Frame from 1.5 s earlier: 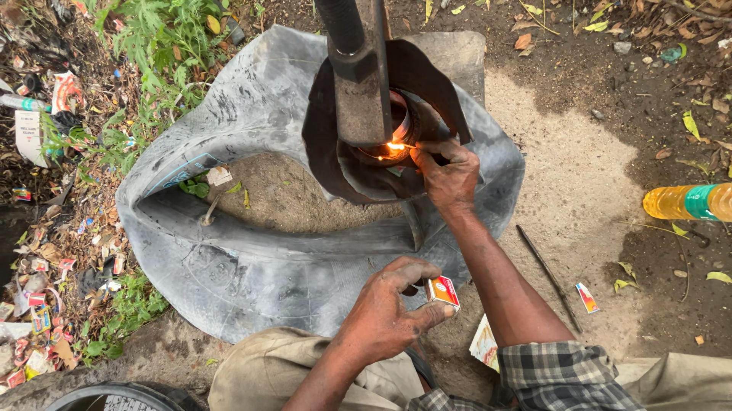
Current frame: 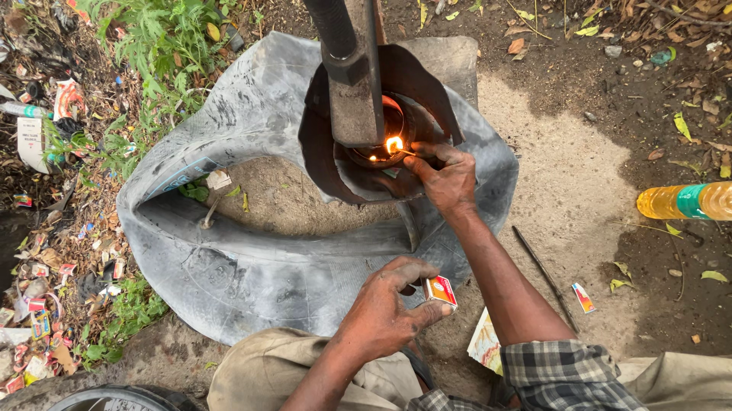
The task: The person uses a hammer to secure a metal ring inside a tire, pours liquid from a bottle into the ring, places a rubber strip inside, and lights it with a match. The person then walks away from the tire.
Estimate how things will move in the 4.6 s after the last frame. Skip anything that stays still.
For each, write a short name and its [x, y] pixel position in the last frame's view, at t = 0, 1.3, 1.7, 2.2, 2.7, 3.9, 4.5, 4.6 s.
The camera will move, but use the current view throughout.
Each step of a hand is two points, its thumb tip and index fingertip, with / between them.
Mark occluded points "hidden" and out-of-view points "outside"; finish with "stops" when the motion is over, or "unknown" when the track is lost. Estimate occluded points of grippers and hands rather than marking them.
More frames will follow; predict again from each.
matchstick: [407, 152] [396, 154] [397, 155] hidden hidden [408, 135] stops
right hand: [406, 161]/[413, 148] [403, 161]/[406, 154] [401, 163]/[405, 155] [415, 173]/[418, 167] [407, 164]/[410, 155] [413, 141]/[421, 139] [420, 148]/[422, 139] [425, 151]/[426, 144]

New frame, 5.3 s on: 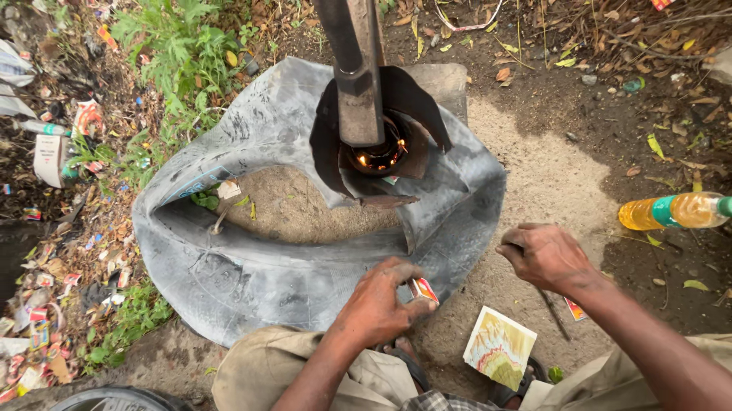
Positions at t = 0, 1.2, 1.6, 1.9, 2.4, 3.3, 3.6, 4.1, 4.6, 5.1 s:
red and white matchbox: [423, 291] [424, 285] [421, 286] [414, 284] [414, 283] [415, 274] stops
left hand: [432, 307]/[422, 276] [433, 301]/[418, 270] [434, 302]/[419, 272] [426, 303]/[417, 273] [423, 305]/[419, 269] [423, 297]/[418, 257] stops
right hand: [497, 248]/[501, 246] [488, 277]/[482, 262] [488, 278]/[483, 263] [489, 276]/[485, 261] [491, 277]/[489, 262] stops

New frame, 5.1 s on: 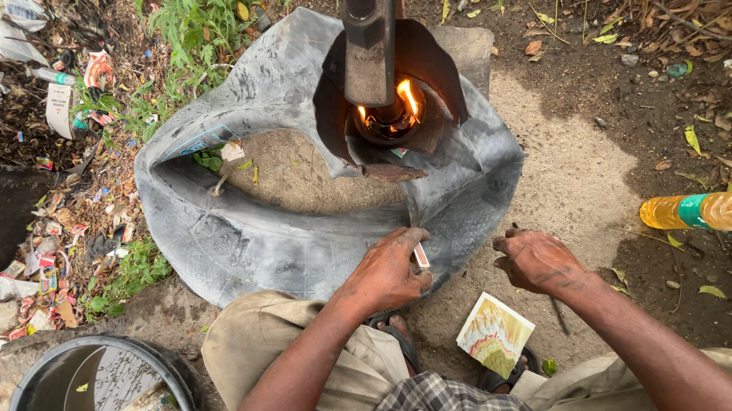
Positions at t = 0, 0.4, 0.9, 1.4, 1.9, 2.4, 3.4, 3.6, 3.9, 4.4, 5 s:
red and white matchbox: [421, 256] [423, 258] [429, 243] [429, 239] [425, 255] [425, 258] stops
left hand: [426, 279]/[423, 236] [427, 280]/[422, 238] [432, 262]/[427, 229] [428, 258]/[427, 227] [429, 274]/[427, 230] [425, 281]/[425, 238] stops
right hand: [499, 264]/[499, 250] [499, 266]/[496, 251] [507, 256]/[505, 242] [503, 247]/[497, 229] [498, 262]/[496, 247] [498, 265]/[498, 251] [498, 267]/[499, 255] stops

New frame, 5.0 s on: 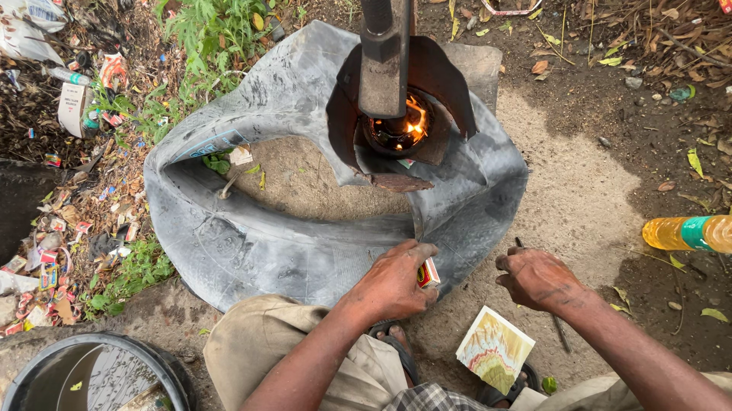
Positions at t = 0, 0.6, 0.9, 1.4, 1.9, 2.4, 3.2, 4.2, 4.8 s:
yellow patterned paper card: [495, 349] [495, 349] [495, 349] [495, 349] [495, 349] [495, 349] [495, 349] [505, 349] [578, 210]
right hand: [500, 282]/[504, 273] [501, 281]/[501, 271] [500, 281]/[503, 272] [500, 282]/[504, 273] [501, 282]/[504, 273] [501, 282]/[505, 277] [519, 298]/[515, 290] [486, 354]/[479, 341] [592, 208]/[603, 200]

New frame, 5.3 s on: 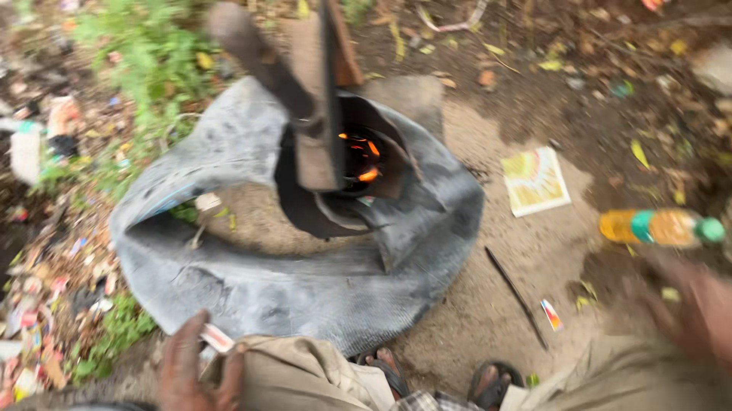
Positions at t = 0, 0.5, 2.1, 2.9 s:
red and white matchbox: [216, 338] [265, 349] outside hidden
left hand: [243, 342]/[207, 309] [280, 360]/[255, 312] outside unknown
right hand: [635, 290]/[639, 254] [660, 367]/[679, 328] outside unknown

